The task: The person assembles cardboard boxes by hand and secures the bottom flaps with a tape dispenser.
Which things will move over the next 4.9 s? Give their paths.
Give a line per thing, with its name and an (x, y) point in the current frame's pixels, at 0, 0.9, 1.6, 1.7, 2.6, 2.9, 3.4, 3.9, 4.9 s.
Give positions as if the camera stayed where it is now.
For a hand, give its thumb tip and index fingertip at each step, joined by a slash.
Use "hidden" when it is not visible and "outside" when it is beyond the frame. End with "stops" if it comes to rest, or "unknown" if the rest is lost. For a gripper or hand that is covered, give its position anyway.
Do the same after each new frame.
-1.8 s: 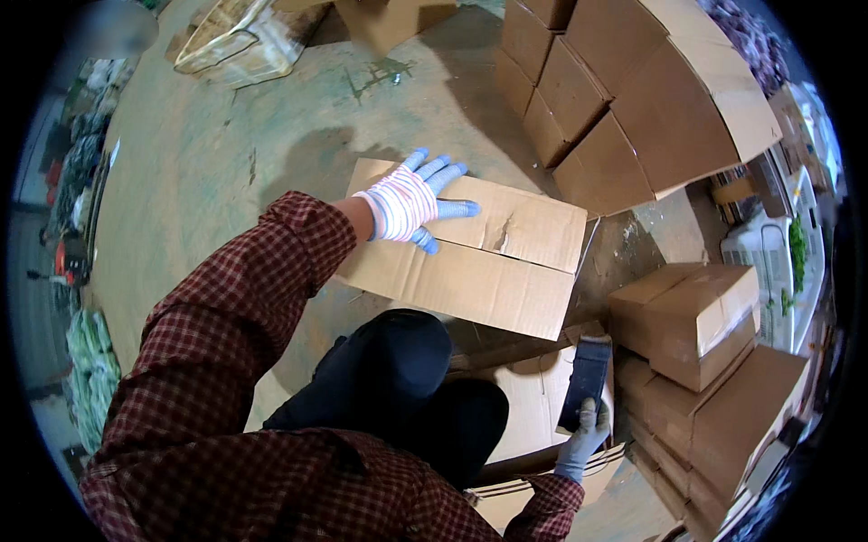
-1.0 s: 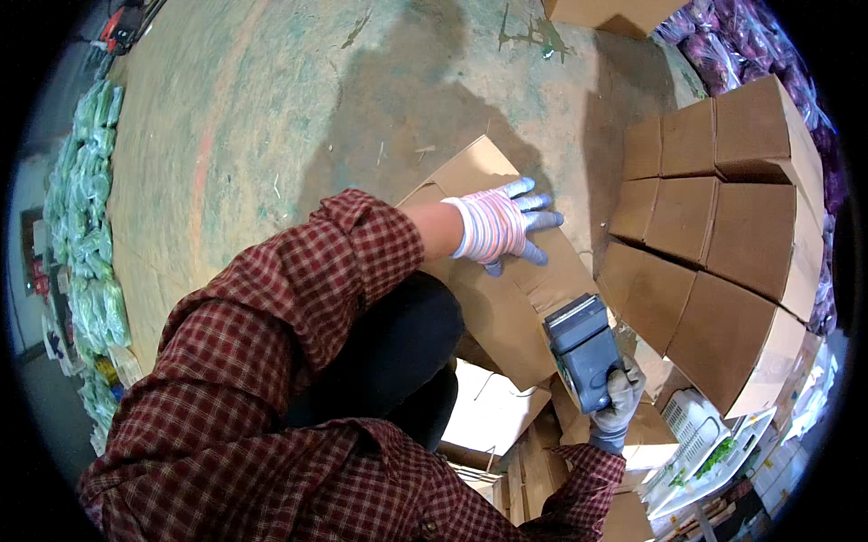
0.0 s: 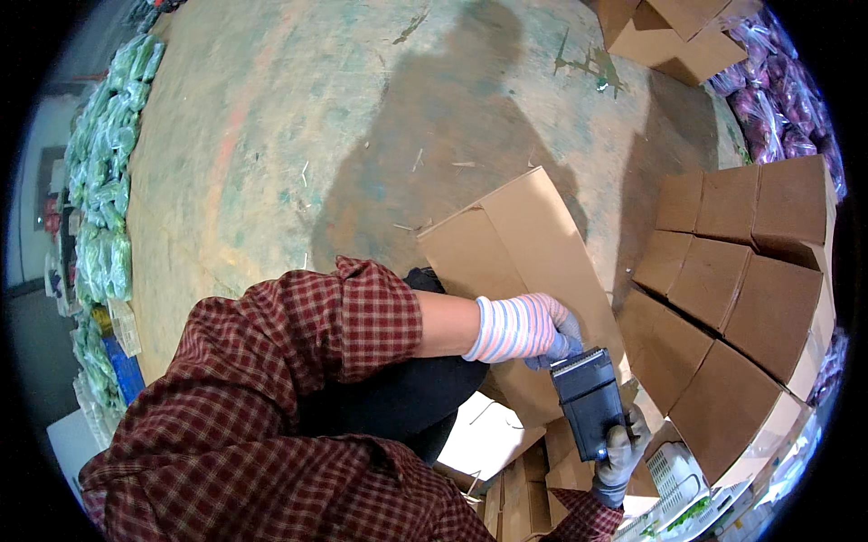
taped brown cardboard box: (526, 278) (526, 278) (526, 278) (526, 278) (555, 320) (553, 317) (558, 319) (541, 298) (538, 264)
dark tape dispenser with clear tape roll: (591, 401) (573, 385) (569, 383) (569, 382) (596, 482) (589, 454) (581, 431) (550, 437) (558, 451)
left hand: (576, 352)/(570, 360) (457, 150)/(455, 147) (516, 164)/(523, 146) (596, 226)/(611, 211) (581, 345)/(614, 331) (576, 350)/(613, 331) (547, 369)/(601, 352) (530, 423)/(544, 401) (522, 215)/(491, 173)
right hand: (613, 428)/(608, 405) (604, 423)/(589, 404) (599, 419)/(587, 408) (599, 419)/(587, 407) (604, 501)/(610, 503) (598, 468)/(599, 484) (596, 438)/(590, 453) (590, 430)/(578, 421) (594, 480)/(582, 449)

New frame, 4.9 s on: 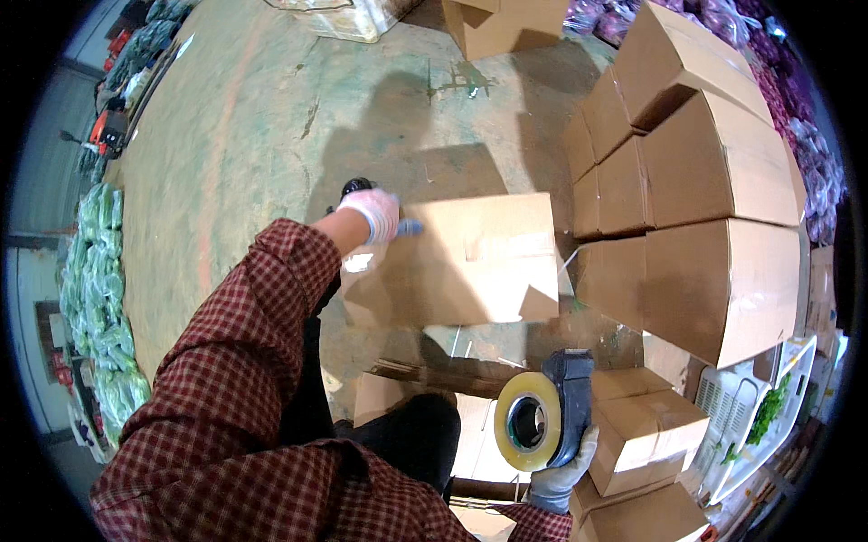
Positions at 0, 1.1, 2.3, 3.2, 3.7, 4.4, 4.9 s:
dark tape dispenser with clear tape roll: (545, 413) (507, 398) (488, 390) (479, 344) (506, 374) (584, 325) (572, 301)
left hand: (417, 226)/(386, 207) (475, 171)/(466, 177) (443, 336)/(463, 282) (426, 322)/(442, 255) (410, 327)/(439, 267) (465, 343)/(455, 324) (334, 248)/(339, 245)
right hand: (597, 429)/(573, 404) (509, 435)/(520, 420) (497, 419)/(494, 416) (487, 344)/(489, 363) (533, 371)/(521, 376) (616, 343)/(595, 352) (613, 307)/(593, 307)

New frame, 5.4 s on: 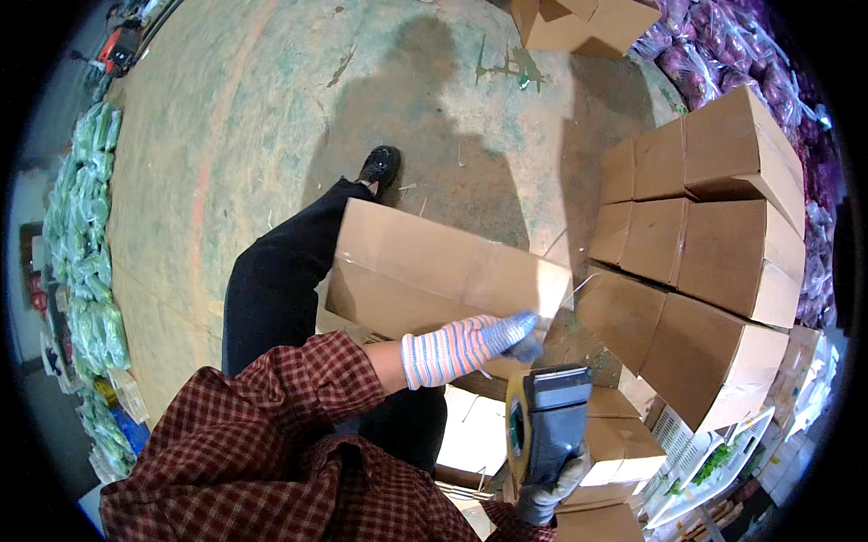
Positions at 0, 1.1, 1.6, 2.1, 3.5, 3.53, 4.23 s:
taped brown cardboard box: (448, 282) (448, 282) (462, 294) (468, 300) (441, 275) (441, 275) (431, 282)
dark tape dispenser with clear tape roll: (548, 423) (570, 396) (603, 360) (599, 357) (597, 391) (594, 390) (557, 358)
left hand: (528, 323)/(535, 349) (330, 242)/(333, 243) (372, 243)/(376, 257) (367, 249)/(345, 239) (489, 391)/(500, 381) (488, 391)/(499, 382) (459, 353)/(485, 304)
right hand: (577, 461)/(556, 441) (595, 418)/(603, 395) (631, 379)/(643, 357) (626, 369)/(630, 358) (618, 399)/(624, 401) (616, 397)/(621, 400) (573, 355)/(581, 364)

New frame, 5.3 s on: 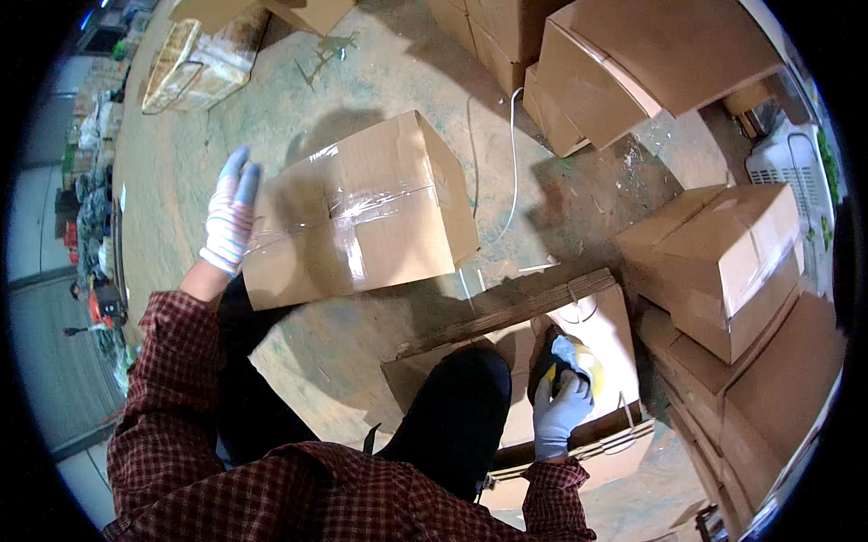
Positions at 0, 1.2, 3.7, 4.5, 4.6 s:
taped brown cardboard box: (359, 210) (381, 104) hidden (388, 131) (388, 131)
left hand: (258, 172)/(251, 152) (185, 177)/(224, 162) unknown
right hand: (544, 377)/(566, 374) (417, 228)/(386, 199) (417, 377)/(424, 372) (446, 399)/(452, 386) (461, 403)/(461, 387)

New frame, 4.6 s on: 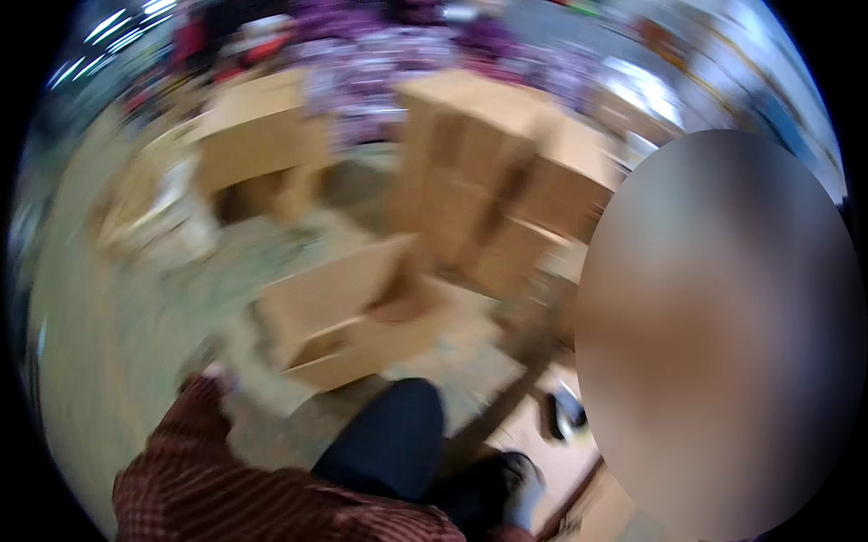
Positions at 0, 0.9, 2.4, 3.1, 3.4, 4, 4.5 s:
taped brown cardboard box: (350, 314) (369, 317) (278, 59) (233, 114) stops
untaped brown cardboard box: (604, 512) (604, 512) (604, 512) (604, 512) (604, 512) (604, 512) (603, 492)
left hand: (226, 380)/(225, 375) (311, 359)/(302, 361) (346, 264)/(357, 281) (459, 356)/(456, 362) (490, 434)/(485, 427) (480, 449)/(486, 423) (533, 519)/(548, 512)
right hand: (523, 464)/(514, 457) (519, 445)/(514, 445) (515, 462)/(515, 458) (582, 526)/(576, 523) (581, 512)/(582, 506) (598, 490)/(614, 491) outside

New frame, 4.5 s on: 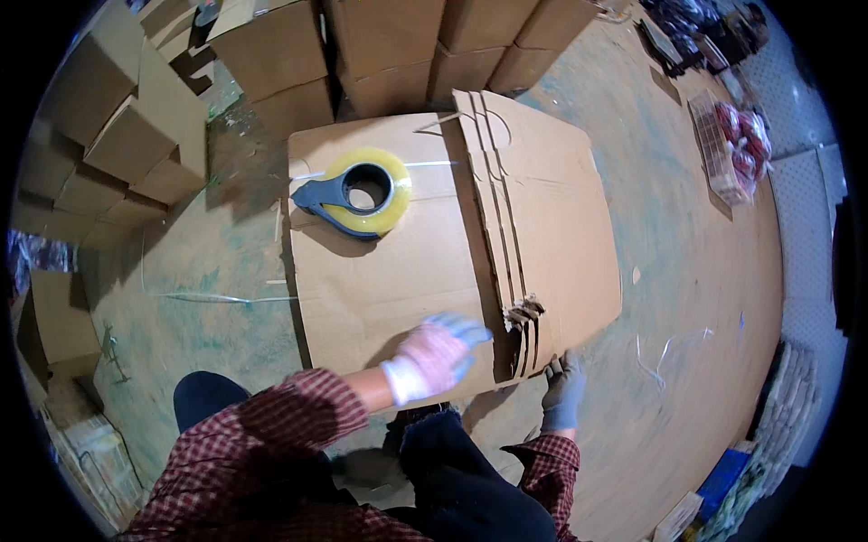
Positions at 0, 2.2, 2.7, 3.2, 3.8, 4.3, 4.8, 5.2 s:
untaped brown cardboard box: (549, 224) (123, 177) (116, 312) (143, 338) (141, 334) (129, 343) (154, 338) (130, 350)

